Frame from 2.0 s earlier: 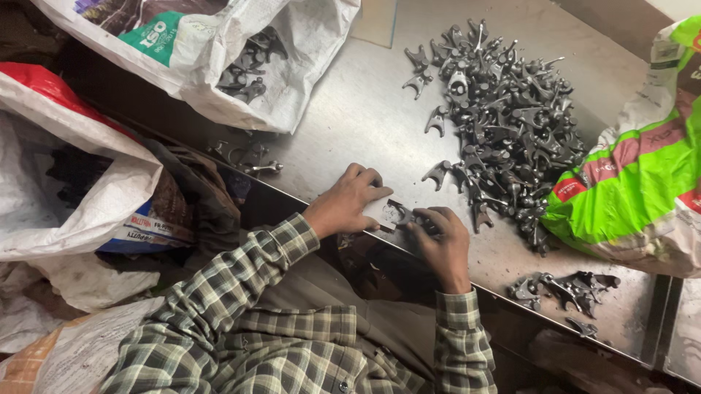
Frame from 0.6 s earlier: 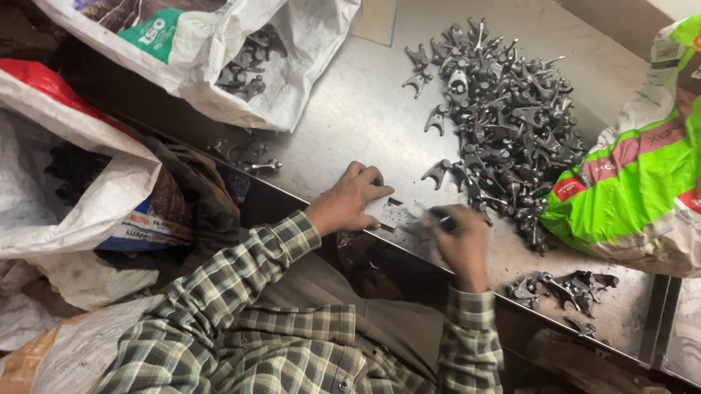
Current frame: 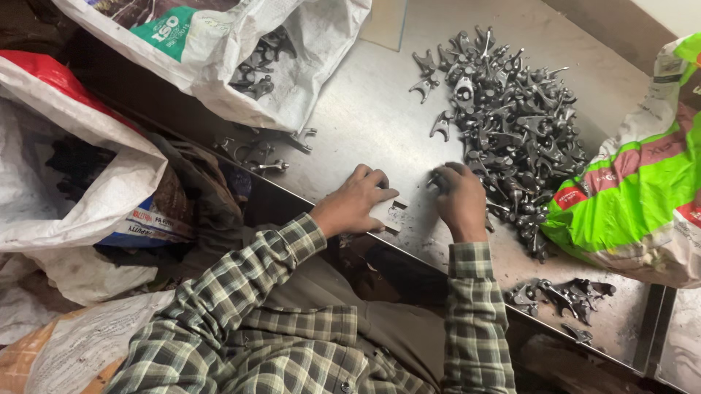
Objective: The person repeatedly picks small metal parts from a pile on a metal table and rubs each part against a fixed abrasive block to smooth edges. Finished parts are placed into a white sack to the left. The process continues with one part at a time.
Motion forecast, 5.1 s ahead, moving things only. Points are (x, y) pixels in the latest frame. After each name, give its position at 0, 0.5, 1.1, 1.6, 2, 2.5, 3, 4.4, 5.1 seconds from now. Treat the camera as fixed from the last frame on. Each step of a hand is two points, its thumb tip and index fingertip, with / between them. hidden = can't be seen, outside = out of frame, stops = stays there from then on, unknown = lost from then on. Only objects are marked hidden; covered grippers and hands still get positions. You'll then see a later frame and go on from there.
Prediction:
forked metal part: (438, 180) (428, 225) (418, 221) (417, 221) (417, 223) (419, 223) hidden hidden hidden
left hand: (381, 231)/(396, 194) (381, 232)/(397, 194) (380, 231)/(397, 195) (378, 230)/(397, 194) (380, 232)/(398, 195) (382, 233)/(402, 197) (389, 232)/(389, 194) (365, 230)/(373, 184) (369, 228)/(380, 188)
right hand: (441, 177)/(436, 166) (426, 232)/(434, 217) (412, 228)/(420, 215) (414, 229)/(422, 216) (416, 232)/(422, 217) (420, 230)/(425, 217) (401, 184)/(426, 131) (388, 87)/(411, 65) (446, 207)/(453, 196)

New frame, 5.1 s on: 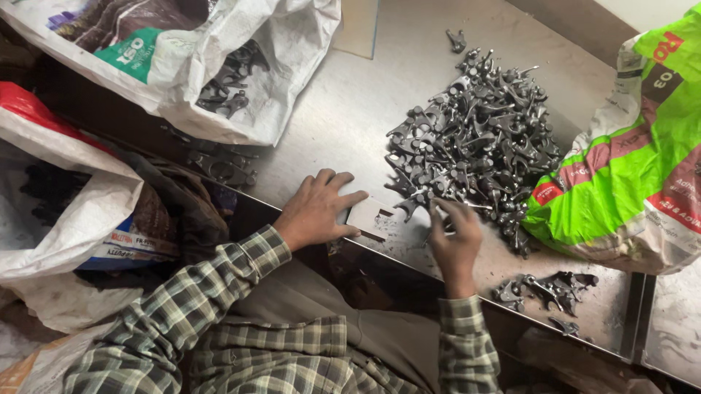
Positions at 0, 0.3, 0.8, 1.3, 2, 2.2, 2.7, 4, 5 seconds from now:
forked metal part: (411, 205) (415, 212) (400, 232) (434, 256) (408, 233) (404, 232) (406, 232) (266, 171) (266, 171)
forked metal part: hidden hidden hidden hidden hidden hidden hidden (417, 225) (460, 227)
left hand: (355, 235)/(364, 194) (356, 236)/(363, 194) (361, 237)/(374, 198) (363, 238)/(376, 199) (363, 240)/(376, 199) (365, 239)/(378, 199) (365, 238)/(380, 201) (372, 237)/(386, 200) (372, 239)/(386, 201)
right hand: (431, 209)/(437, 197) (417, 223)/(418, 204) (397, 240)/(403, 223) (466, 235)/(470, 225) (405, 242)/(413, 225) (403, 239)/(411, 224) (401, 238)/(409, 224) (421, 232)/(429, 219) (472, 228)/(468, 219)

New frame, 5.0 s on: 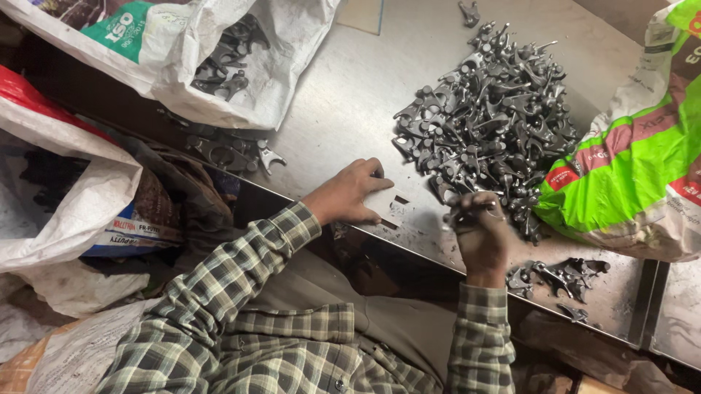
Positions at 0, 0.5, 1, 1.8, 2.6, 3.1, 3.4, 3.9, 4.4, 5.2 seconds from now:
forked metal part: (469, 212) (440, 218) (426, 213) (420, 223) (413, 214) (477, 223) (425, 219) (420, 215) (418, 212) (426, 215)
right hand: (481, 214)/(477, 205) (428, 213)/(432, 205) (429, 222)/(430, 198) (417, 224)/(425, 211) (414, 223)/(421, 203) (468, 222)/(477, 213) (426, 223)/(433, 212) (429, 223)/(430, 207) (522, 213)/(507, 205) (422, 221)/(432, 206)

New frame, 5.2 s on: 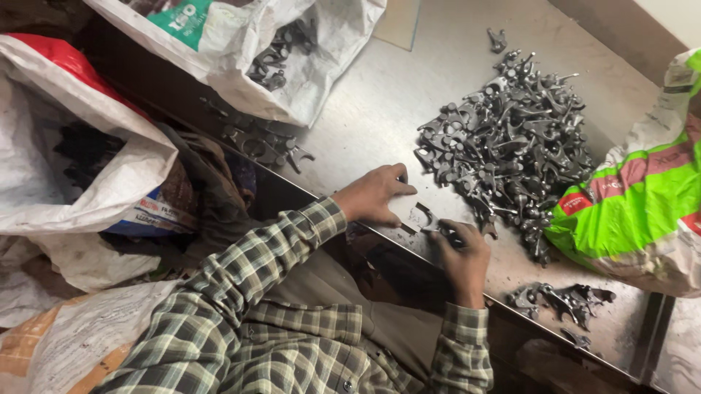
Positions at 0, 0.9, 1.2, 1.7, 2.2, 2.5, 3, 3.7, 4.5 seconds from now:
forked metal part: (436, 228) (450, 196) hidden hidden hidden hidden hidden hidden hidden
forked metal part: hidden hidden hidden hidden (440, 211) (447, 225) (437, 243) (426, 235) (299, 154)
left hand: (396, 223)/(413, 193) (400, 222)/(412, 191) (403, 223)/(418, 186) (397, 222)/(413, 191) (390, 227)/(405, 197) (387, 232)/(403, 200) (388, 234)/(403, 201) (390, 235)/(409, 204) (395, 235)/(411, 207)
right hand: (432, 234)/(442, 220) (444, 193)/(449, 184) (401, 138)/(416, 114) (427, 172)/(434, 155) (450, 222)/(463, 211) (440, 230)/(454, 216) (430, 249)/(445, 237) (422, 243)/(433, 228) (420, 204)/(422, 183)

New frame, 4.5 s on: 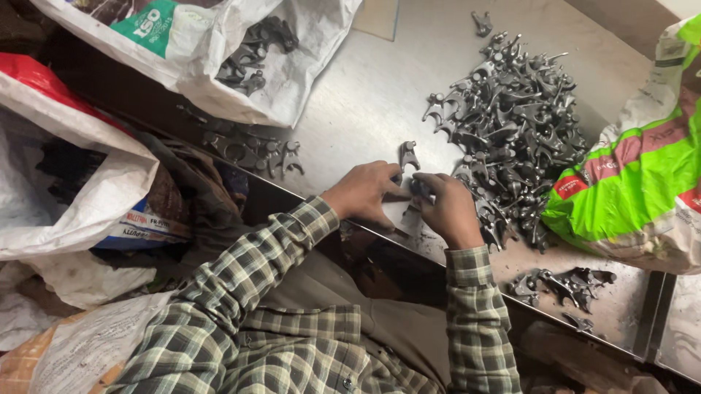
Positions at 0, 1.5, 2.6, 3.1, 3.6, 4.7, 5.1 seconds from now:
forked metal part: (419, 188) (427, 226) (298, 173) stops
forked metal part: (409, 154) (409, 154) (409, 158) (448, 225) (432, 227) (433, 223) hidden
right hand: (414, 197)/(415, 175) (423, 234)/(434, 223) (412, 163)/(399, 146) (443, 223)/(452, 211) (428, 234)/(437, 221) (447, 221)/(455, 208) (466, 211)/(473, 211)

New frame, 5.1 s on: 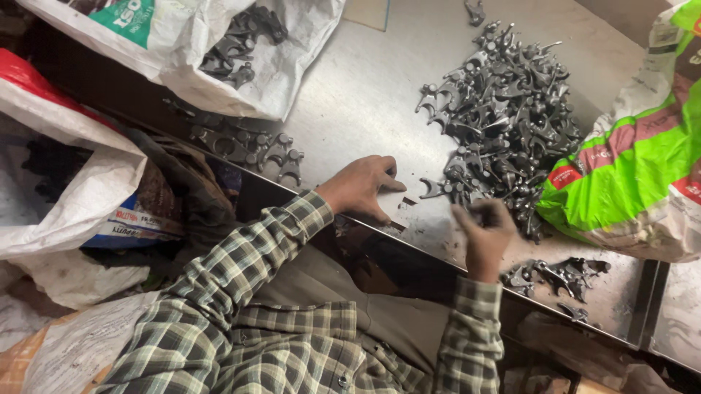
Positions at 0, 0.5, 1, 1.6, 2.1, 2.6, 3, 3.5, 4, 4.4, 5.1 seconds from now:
forked metal part: (435, 188) (432, 217) (423, 219) (423, 217) (380, 171) (334, 149) stops
forked metal part: hidden hidden hidden hidden (457, 197) (455, 194) (439, 218) (426, 220) (472, 233) hidden hidden
forked metal part: hidden hidden hidden hidden hidden hidden hidden hidden hidden (466, 221) (445, 224)
right hand: (462, 204)/(468, 204) (437, 211)/(438, 208) (424, 229)/(433, 214) (420, 226)/(430, 212) (370, 178)/(376, 158) (441, 193)/(459, 184) (427, 216)/(447, 207) (420, 228)/(431, 212) (475, 229)/(475, 213) (456, 220)/(469, 209) (440, 226)/(446, 217)

